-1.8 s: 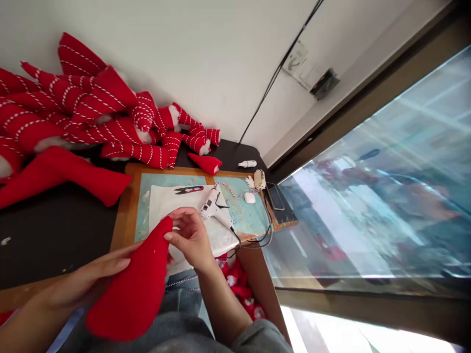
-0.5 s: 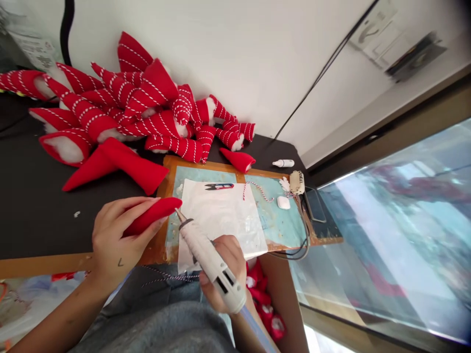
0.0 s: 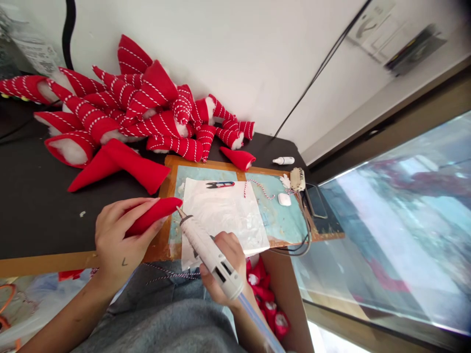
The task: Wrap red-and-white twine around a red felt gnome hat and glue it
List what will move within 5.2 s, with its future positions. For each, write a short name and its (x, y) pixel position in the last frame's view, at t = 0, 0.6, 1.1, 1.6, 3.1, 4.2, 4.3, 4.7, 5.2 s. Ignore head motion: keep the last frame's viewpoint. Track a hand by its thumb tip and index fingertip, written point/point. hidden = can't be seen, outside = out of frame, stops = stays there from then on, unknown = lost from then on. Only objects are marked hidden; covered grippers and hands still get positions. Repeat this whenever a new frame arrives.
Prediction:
red felt gnome hat: (152, 215) (154, 215) (160, 235) (159, 250) (200, 282) (222, 275) (216, 267) (205, 260) (202, 264)
white hot glue gun: (210, 256) (209, 256) (224, 256) (219, 258) (242, 214) stops
red-and-white twine: (175, 276) (175, 276) (175, 276) (175, 276) hidden (170, 300) (153, 294) (187, 237) (191, 233)
left hand: (157, 213)/(159, 202) (160, 213)/(161, 201) (164, 219)/(164, 209) (165, 228)/(168, 221) (180, 279)/(192, 255) (152, 296)/(149, 304) (138, 296)/(135, 308) (188, 232)/(181, 221) (187, 230)/(181, 232)
right hand: (202, 260)/(205, 265) (202, 260)/(203, 262) (212, 266)/(213, 270) (210, 267)/(211, 274) (200, 292)/(216, 241) (220, 271)/(226, 251) (207, 267)/(215, 245) (205, 251)/(205, 237) unknown

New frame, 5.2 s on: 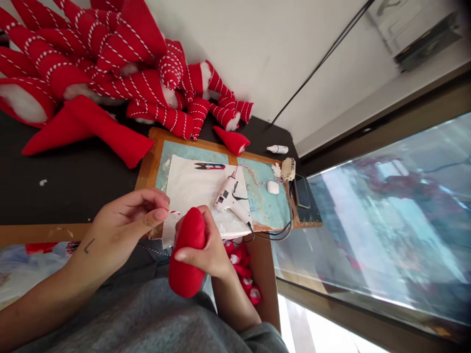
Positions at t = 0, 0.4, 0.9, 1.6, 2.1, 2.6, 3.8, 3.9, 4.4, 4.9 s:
red felt gnome hat: (181, 243) (177, 246) (175, 250) (179, 250) (180, 248) (185, 242) (184, 269) (183, 265) (179, 258) (180, 253)
red-and-white twine: (171, 212) (174, 214) (175, 216) (170, 218) (170, 216) (174, 220) (183, 234) stops
left hand: (167, 208)/(161, 210) (173, 211)/(167, 212) (179, 214)/(174, 218) (185, 215)/(174, 218) (190, 214)/(179, 213) (189, 219)/(183, 210) (183, 234)/(178, 233) (182, 232)/(178, 231) (182, 227)/(185, 217) (179, 229)/(186, 213)

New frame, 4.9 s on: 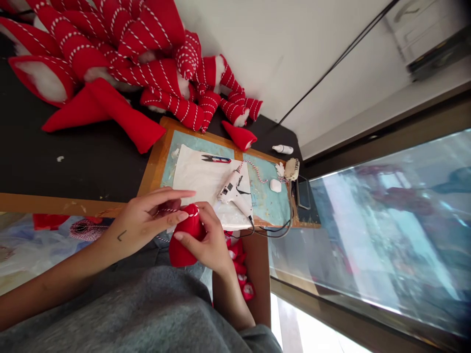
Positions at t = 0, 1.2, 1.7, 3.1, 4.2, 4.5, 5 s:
red felt gnome hat: (186, 233) (184, 227) (181, 225) (182, 217) (183, 211) (172, 222) (177, 215)
red-and-white twine: (191, 214) (184, 196) (179, 195) (179, 198) (175, 189) (173, 194) (175, 195)
left hand: (187, 212)/(193, 198) (185, 200)/(186, 197) (181, 198)/(183, 199) (176, 201)/(184, 200) (170, 190)/(161, 195) (170, 193)/(174, 193) (173, 198)/(179, 197)
right hand: (172, 238)/(177, 212) (181, 214)/(187, 207) (172, 221)/(186, 205) (184, 217)/(183, 208) (182, 213)/(197, 198) (193, 209)/(180, 206) (190, 207)/(182, 201)

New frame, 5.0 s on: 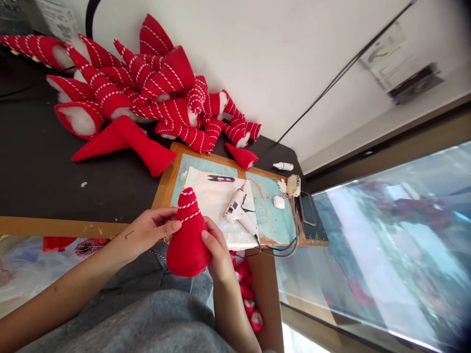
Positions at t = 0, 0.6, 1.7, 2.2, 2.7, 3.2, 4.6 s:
red felt gnome hat: (188, 236) (193, 233) (195, 225) (190, 232) (188, 224) (192, 224) (195, 216)
left hand: (186, 220)/(190, 218) (186, 219)/(188, 214) (187, 216)/(181, 216) (185, 214)/(185, 211) (192, 219)/(187, 207) (190, 218)/(183, 215) (188, 214)/(185, 209)
right hand: (201, 229)/(192, 222) (204, 226)/(197, 225) (193, 227)/(198, 220) (201, 230)/(190, 221) (182, 235)/(193, 212) (194, 230)/(194, 215) (205, 223)/(196, 214)

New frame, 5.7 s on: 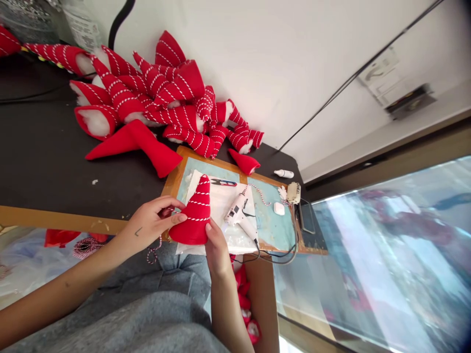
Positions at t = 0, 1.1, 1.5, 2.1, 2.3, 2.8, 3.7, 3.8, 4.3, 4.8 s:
red felt gnome hat: (194, 214) (199, 210) (197, 208) (198, 213) (200, 215) (205, 215) (216, 223) (218, 223) (208, 232) (205, 224)
red-and-white twine: (194, 217) (195, 213) (195, 213) (194, 219) (196, 219) (196, 221) (180, 232) (181, 237) (187, 224) (190, 222)
left hand: (187, 213)/(184, 213) (186, 206)/(179, 210) (189, 211)/(186, 216) (187, 214)/(185, 214) (189, 215)/(186, 215) (187, 218)/(184, 212) (181, 230)/(180, 222) (173, 233)/(164, 238) (191, 205)/(187, 211) (195, 210)/(190, 211)
right hand: (204, 223)/(195, 213) (200, 224)/(203, 213) (198, 226)/(197, 210) (204, 230)/(203, 213) (203, 232)/(197, 213) (205, 226)/(211, 211) (201, 224)/(203, 218) (203, 225)/(205, 221) (193, 247)/(209, 220) (205, 233)/(218, 210)

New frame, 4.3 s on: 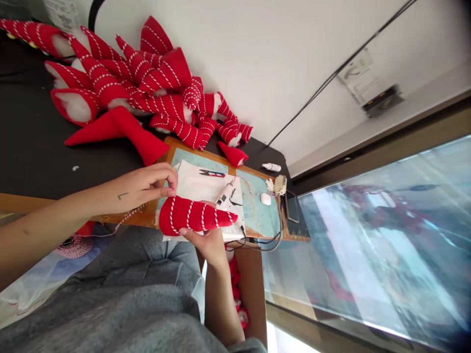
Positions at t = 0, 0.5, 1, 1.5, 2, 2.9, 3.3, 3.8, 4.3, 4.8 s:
red felt gnome hat: (193, 216) (191, 209) (190, 209) (190, 203) (197, 198) (195, 201) (196, 202) (197, 202) (189, 184) (188, 176)
red-and-white twine: (172, 208) (176, 207) (175, 208) (173, 210) (171, 211) (185, 201) (168, 192) (179, 194) (168, 194) (172, 191)
right hand: (178, 228)/(194, 205) (190, 216)/(205, 197) (201, 208)/(204, 197) (196, 211)/(205, 199) (199, 206)/(213, 199) (194, 209)/(209, 200) (199, 209)/(213, 201) (198, 211)/(214, 201) (220, 183)/(205, 176) (208, 170)/(192, 169)

